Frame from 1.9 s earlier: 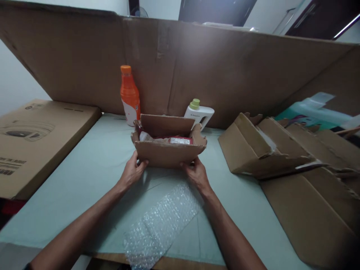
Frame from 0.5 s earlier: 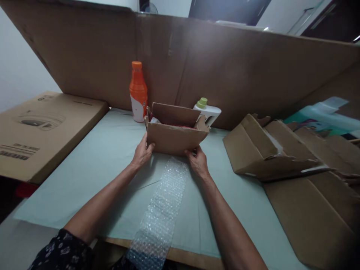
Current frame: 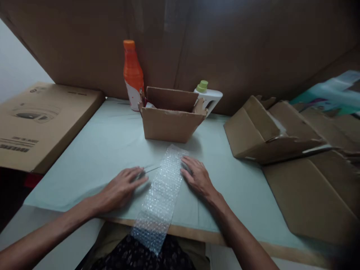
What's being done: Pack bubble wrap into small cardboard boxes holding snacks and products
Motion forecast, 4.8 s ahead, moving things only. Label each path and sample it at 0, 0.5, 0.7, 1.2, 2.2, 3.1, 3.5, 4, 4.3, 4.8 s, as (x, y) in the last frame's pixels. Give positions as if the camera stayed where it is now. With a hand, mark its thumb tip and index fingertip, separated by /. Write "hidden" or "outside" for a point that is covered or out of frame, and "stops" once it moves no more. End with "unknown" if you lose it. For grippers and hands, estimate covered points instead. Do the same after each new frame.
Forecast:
narrow bubble wrap piece: (162, 197) (161, 189) (163, 187) (161, 189) (162, 189) (158, 180) (161, 192) (218, 128) (190, 103) (173, 117)
left hand: (131, 187)/(149, 177) (135, 236)/(153, 223) (131, 242)/(152, 221) (127, 248)/(145, 209) (148, 206)/(154, 192) (149, 190)/(144, 174) (158, 189)/(157, 169) (154, 120)/(161, 117) (153, 127)/(161, 125) (152, 121)/(155, 111)
right hand: (181, 168)/(178, 159) (177, 196)/(170, 179) (181, 238)/(162, 221) (168, 223)/(158, 219) (168, 210)/(165, 200) (165, 189)/(161, 183) (168, 193)/(166, 182) (221, 127)/(218, 128) (197, 102)/(194, 99) (183, 115)/(182, 111)

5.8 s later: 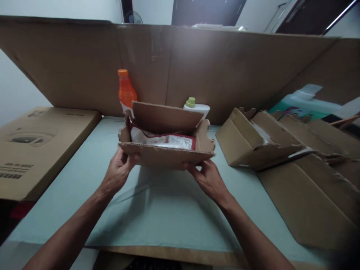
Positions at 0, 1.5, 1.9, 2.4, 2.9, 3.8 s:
small open cardboard box with snack packets: (166, 143) (294, 203) stops
left hand: (133, 153)/(130, 146) (267, 207)/(243, 182) outside/(266, 257) outside (255, 269)/(258, 265) (266, 230)/(267, 217)
right hand: (178, 159)/(179, 152) (275, 247)/(310, 241) outside unknown

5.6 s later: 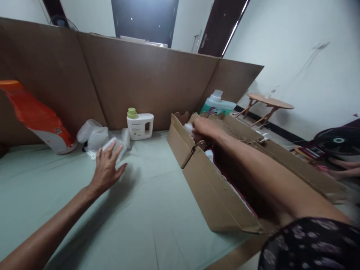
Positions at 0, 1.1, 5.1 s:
rolled bubble wrap: (190, 128) (77, 136) (78, 136)
rolled bubble wrap: hidden (224, 123) (109, 134)
left hand: (124, 161)/(123, 143) (120, 135)/(116, 124) (104, 195)/(105, 185)
right hand: (192, 126)/(191, 126) (221, 119)/(222, 123) (214, 121)/(210, 126)

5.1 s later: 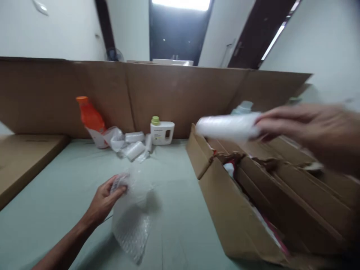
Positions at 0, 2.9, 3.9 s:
narrow bubble wrap piece: (228, 126) (129, 133) (129, 133)
clear bubble wrap sheet: (133, 214) (128, 133) (128, 133)
left hand: (125, 184)/(126, 178) outside (92, 244)/(80, 211)
right hand: (225, 133)/(223, 137) (187, 242)/(183, 224) (156, 249)/(153, 226)

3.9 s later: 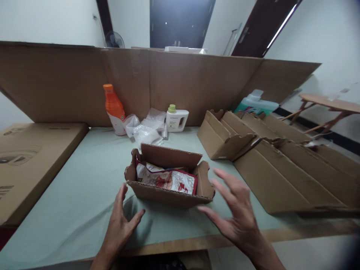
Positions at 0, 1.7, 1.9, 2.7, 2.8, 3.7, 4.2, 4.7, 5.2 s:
small open cardboard box with snack packets: (168, 180) (166, 152) (164, 151) (155, 150) stops
clear bubble wrap sheet: (155, 120) (118, 119) (82, 146) (155, 239) (160, 231) (168, 218) (165, 204) (165, 197) (165, 197)
left hand: (140, 206)/(124, 184) (103, 121)/(100, 124) (59, 151)/(61, 152) outside/(157, 257) outside/(155, 251) (122, 210)/(120, 214) (151, 209)/(156, 190) (132, 210)/(133, 188) (118, 217)/(120, 194)
right hand: (204, 200)/(207, 182) (181, 167)/(181, 164) (177, 166)/(178, 161) (173, 200)/(169, 186) (169, 204)/(169, 188) (207, 188)/(206, 174) (186, 189)/(183, 173) (205, 190)/(204, 174) (215, 207)/(211, 188)

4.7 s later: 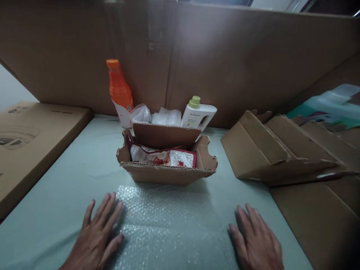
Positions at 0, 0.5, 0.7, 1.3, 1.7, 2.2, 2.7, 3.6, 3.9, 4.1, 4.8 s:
clear bubble wrap sheet: (172, 227) (172, 227) (172, 227) (165, 245) (172, 256) (170, 252) (166, 257) outside outside (149, 244) (153, 248)
left hand: (125, 231)/(129, 204) (107, 236)/(113, 209) outside/(116, 242) outside/(130, 256) (106, 254)/(113, 250) (115, 228)/(118, 211) (110, 224)/(111, 223) outside/(131, 264) outside (133, 251)/(137, 225) outside/(142, 253)
right hand: (225, 223)/(229, 202) (235, 248)/(235, 222) outside/(231, 254) outside (245, 267)/(239, 254) (222, 253)/(222, 233) outside/(217, 269) outside outside outside outside/(154, 267)

